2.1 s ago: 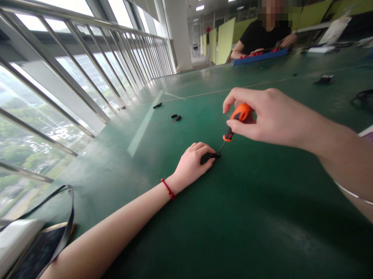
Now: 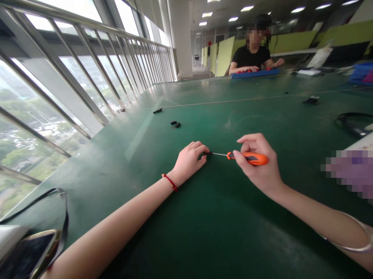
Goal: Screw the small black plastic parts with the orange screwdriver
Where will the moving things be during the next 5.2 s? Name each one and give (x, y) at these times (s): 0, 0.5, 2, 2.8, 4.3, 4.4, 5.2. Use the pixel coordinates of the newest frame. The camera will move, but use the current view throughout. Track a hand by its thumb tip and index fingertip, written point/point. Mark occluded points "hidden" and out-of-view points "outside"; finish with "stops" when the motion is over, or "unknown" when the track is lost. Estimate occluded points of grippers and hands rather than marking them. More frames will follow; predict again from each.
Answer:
orange and black screwdriver: (244, 157) (247, 161) (228, 161) stops
small black plastic part: (206, 153) (207, 154) (216, 162) (217, 161) (113, 170) stops
left hand: (204, 156)/(208, 155) (204, 157)/(208, 156) (215, 165)/(215, 164) (213, 164)/(214, 163) (111, 172)/(107, 172) stops
right hand: (234, 153)/(239, 148) (234, 159)/(232, 161) (221, 166)/(219, 163) (223, 164)/(222, 162) stops

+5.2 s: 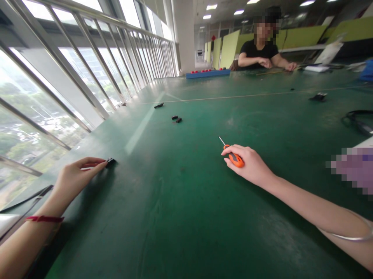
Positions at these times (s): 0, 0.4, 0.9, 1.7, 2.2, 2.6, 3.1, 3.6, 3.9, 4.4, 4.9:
orange and black screwdriver: (231, 155) (231, 155) (231, 155) (242, 163) (275, 201) (321, 235) (322, 252) (321, 253) (326, 260) (323, 270) outside
small black plastic part: (110, 162) (110, 162) (111, 163) (152, 168) (223, 193) (222, 198) (223, 201) (224, 203) stops
left hand: (108, 164)/(104, 164) (108, 165)/(105, 164) (106, 162)/(106, 164) (154, 173)/(156, 168) (225, 199)/(228, 194) (225, 203)/(229, 199) (226, 207)/(230, 204) (227, 209)/(231, 205) (229, 212)/(232, 207) stops
right hand: (226, 160)/(223, 158) (226, 161)/(223, 158) (227, 161)/(224, 158) (237, 169)/(236, 159) (263, 206)/(259, 198) (301, 221)/(301, 230) (301, 238)/(301, 245) (294, 236)/(296, 235) (299, 246)/(316, 233) (297, 255)/(302, 244) (298, 267)/(301, 255)

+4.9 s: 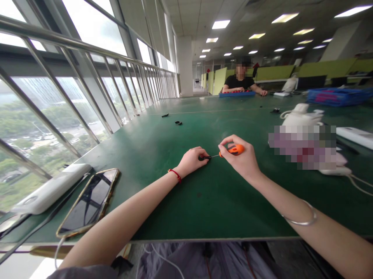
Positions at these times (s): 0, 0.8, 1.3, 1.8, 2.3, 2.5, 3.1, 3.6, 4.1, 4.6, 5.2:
orange and black screwdriver: (228, 152) (227, 156) (222, 159) (230, 155) (228, 151) (231, 153) (229, 149) (231, 155) (235, 153) stops
small black plastic part: (206, 157) (204, 163) (195, 165) (206, 166) stops
left hand: (207, 160)/(209, 160) (205, 165)/(208, 164) (198, 167)/(200, 166) (206, 169)/(208, 168) (210, 169)/(212, 167) stops
right hand: (220, 147)/(224, 147) (215, 152)/(219, 155) (211, 157)/(216, 160) (218, 150)/(222, 147) (220, 150)/(224, 142) (219, 150)/(223, 148) (221, 150)/(226, 141) (219, 151)/(225, 143) (222, 147)/(226, 144) stops

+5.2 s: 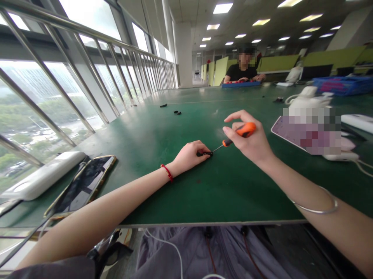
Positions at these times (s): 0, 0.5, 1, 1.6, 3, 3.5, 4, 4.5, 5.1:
orange and black screwdriver: (235, 136) (235, 136) (230, 131) (234, 136) (232, 133) (219, 124) (222, 128) (226, 133) (228, 130)
small black plastic part: (207, 153) (208, 153) (208, 153) (208, 154) (207, 151) (203, 146) stops
left hand: (209, 156)/(211, 155) (209, 156)/(211, 156) (209, 156)/(211, 156) (209, 156)/(211, 156) (207, 155)/(209, 154) (202, 148)/(204, 147) (203, 150)/(205, 149) (203, 149)/(205, 149) (205, 148)/(203, 144)
right hand: (224, 131)/(226, 127) (223, 129)/(227, 130) (224, 131)/(226, 122) (223, 131)/(225, 131) (218, 130)/(221, 130) (212, 124)/(215, 121) (217, 128)/(219, 124) (216, 129)/(219, 128) (221, 129)/(221, 130)

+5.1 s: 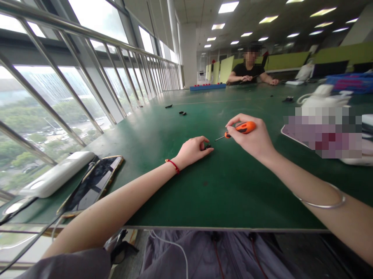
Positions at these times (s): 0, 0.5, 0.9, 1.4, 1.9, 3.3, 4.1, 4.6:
right hand: (229, 130)/(229, 131) (227, 131)/(231, 137) (227, 133)/(229, 138) (227, 132)/(229, 138) (224, 135)/(227, 132) (221, 134)/(225, 131) (222, 133)/(224, 130) (222, 135)/(225, 123)

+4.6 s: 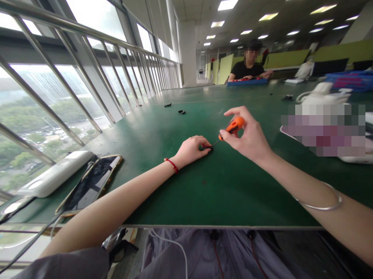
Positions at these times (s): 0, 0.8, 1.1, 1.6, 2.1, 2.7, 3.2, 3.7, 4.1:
orange and black screwdriver: (228, 130) (231, 136) (228, 131) (232, 136) (241, 128) (221, 142) (219, 143) (220, 143) (225, 136)
right hand: (221, 133)/(223, 122) (218, 134)/(222, 127) (219, 135)/(223, 123) (219, 134)/(221, 129) (229, 122)/(231, 131) (215, 146)/(215, 145) (214, 148)/(214, 147) (216, 149)/(215, 147) (219, 142)/(219, 142)

